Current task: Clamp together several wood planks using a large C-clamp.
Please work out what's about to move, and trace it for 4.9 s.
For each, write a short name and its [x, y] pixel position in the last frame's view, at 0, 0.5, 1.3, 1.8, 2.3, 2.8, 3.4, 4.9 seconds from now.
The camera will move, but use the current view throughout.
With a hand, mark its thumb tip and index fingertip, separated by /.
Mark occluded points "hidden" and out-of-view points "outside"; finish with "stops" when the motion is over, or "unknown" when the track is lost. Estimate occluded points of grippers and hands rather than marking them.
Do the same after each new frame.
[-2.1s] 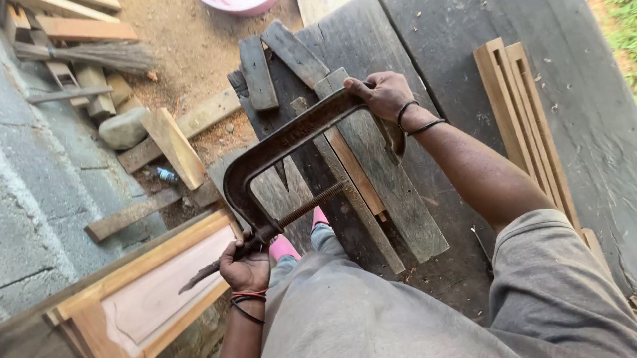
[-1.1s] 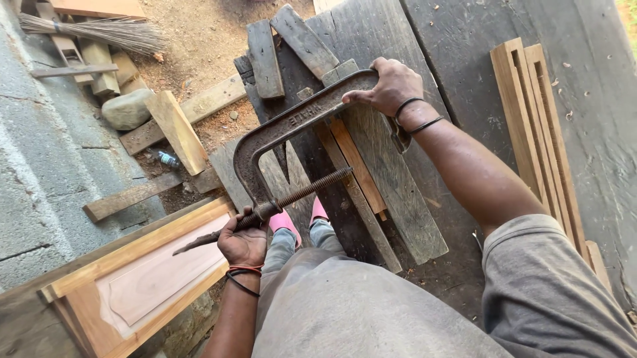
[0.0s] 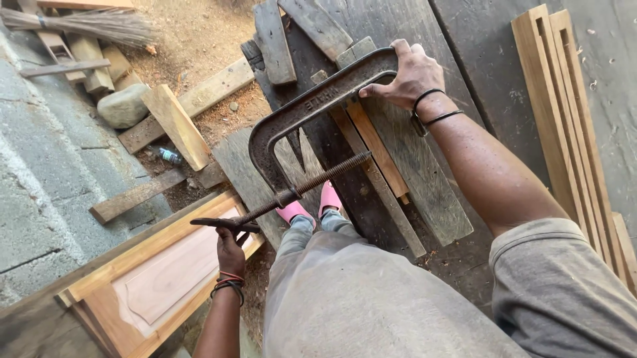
left hand: [218, 228]/[235, 222] [226, 212]/[239, 218] [218, 215]/[228, 226] [243, 220]/[243, 216] [248, 224]/[238, 200] [218, 210]/[234, 231] [221, 215]/[231, 228] [235, 223]/[210, 206]
right hand: [362, 95]/[398, 43] [363, 93]/[401, 44] [367, 93]/[408, 46] [371, 96]/[411, 50] [372, 95]/[414, 50] [370, 96]/[411, 49] [372, 97]/[413, 54] [369, 98]/[408, 53]

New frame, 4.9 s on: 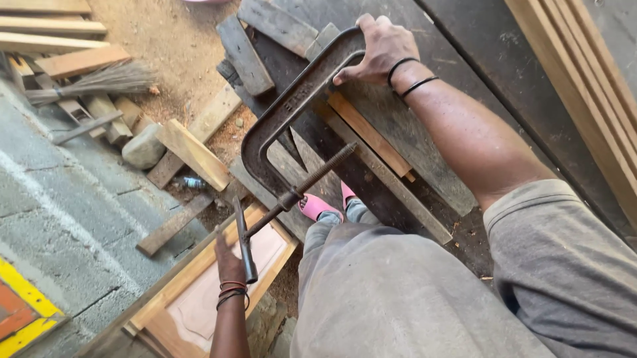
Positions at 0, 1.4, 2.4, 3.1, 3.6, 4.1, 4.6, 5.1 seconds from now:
left hand: [249, 241]/[224, 230] [256, 245]/[240, 230] [265, 253]/[240, 234] [260, 248]/[255, 231] [262, 251]/[223, 230] [262, 261]/[231, 243] [240, 249]/[218, 245] [232, 248]/[239, 252]

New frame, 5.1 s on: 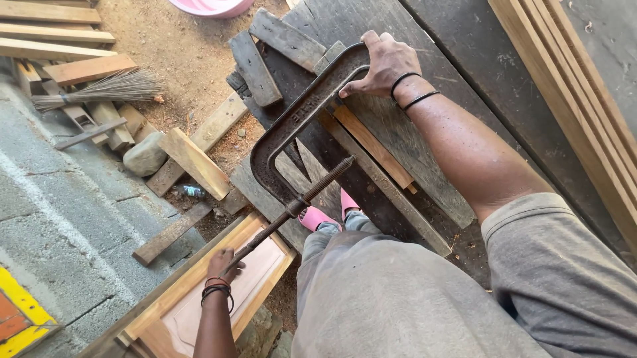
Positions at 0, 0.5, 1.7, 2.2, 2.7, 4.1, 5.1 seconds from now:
large rusty iron C-clamp: [303, 110] [305, 110] [305, 110] [306, 105] [307, 105] [306, 100] [305, 93]
left hand: [231, 245]/[237, 250] [237, 247]/[249, 257] [220, 238]/[249, 226] [253, 249]/[254, 234] [243, 244]/[232, 238] [240, 232]/[260, 232] [246, 230]/[249, 241]
right hand: [341, 98]/[367, 41] [344, 100]/[370, 42] [342, 95]/[368, 36] [343, 93]/[368, 33] [344, 91]/[370, 30] [343, 88]/[370, 30] [341, 48]/[370, 10]

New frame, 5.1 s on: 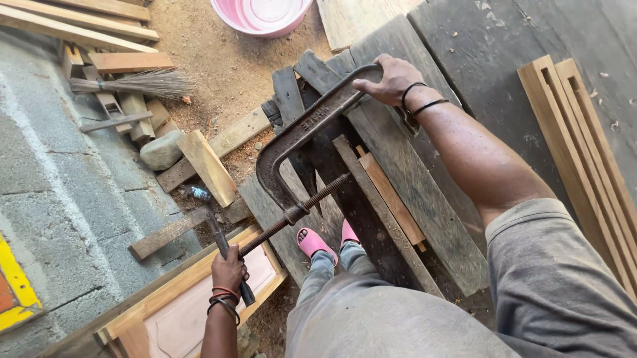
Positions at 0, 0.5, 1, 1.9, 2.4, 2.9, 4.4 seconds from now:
large rusty iron C-clamp: [314, 119] [318, 119] [299, 111] [293, 112] [296, 110] [295, 113] [289, 116]
right hand: [352, 85]/[380, 59] [365, 84]/[380, 74] [400, 148]/[407, 139] [392, 236]/[413, 222] [383, 232]/[406, 216] [379, 226]/[398, 209] [378, 247]/[398, 219]

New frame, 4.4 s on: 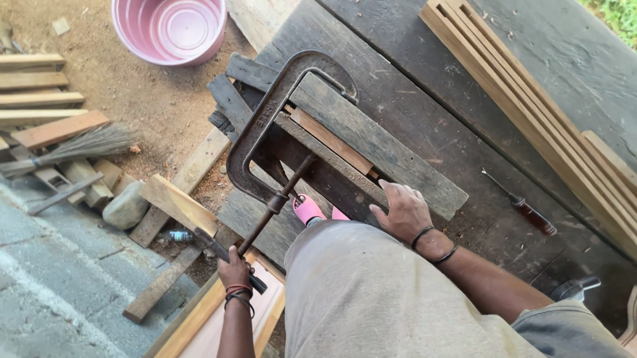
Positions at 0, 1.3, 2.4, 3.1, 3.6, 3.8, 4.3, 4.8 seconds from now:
large rusty iron C-clamp: [262, 116] [297, 126] stops
left hand: [232, 245]/[236, 254] [253, 250]/[259, 263] [256, 253]/[257, 263] [225, 262]/[269, 265] [259, 269]/[235, 255] [239, 252]/[273, 271] [255, 258]/[243, 267] [244, 266]/[282, 277]
right hand: [372, 209]/[385, 179] [347, 63]/[360, 71] [344, 61]/[360, 69] stops

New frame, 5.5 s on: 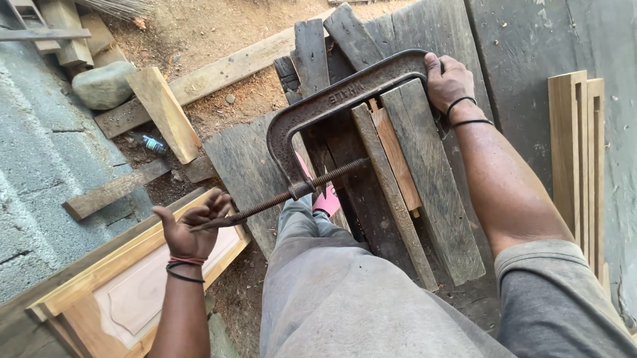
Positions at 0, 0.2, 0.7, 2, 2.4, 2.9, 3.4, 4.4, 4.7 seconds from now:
left hand: [153, 209]/[202, 207] [212, 207]/[231, 225] [228, 226]/[225, 208] [230, 212]/[162, 208] [180, 220]/[206, 217] [188, 197]/[231, 216] [241, 203]/[225, 220] [178, 204]/[204, 197] [183, 210]/[200, 211]

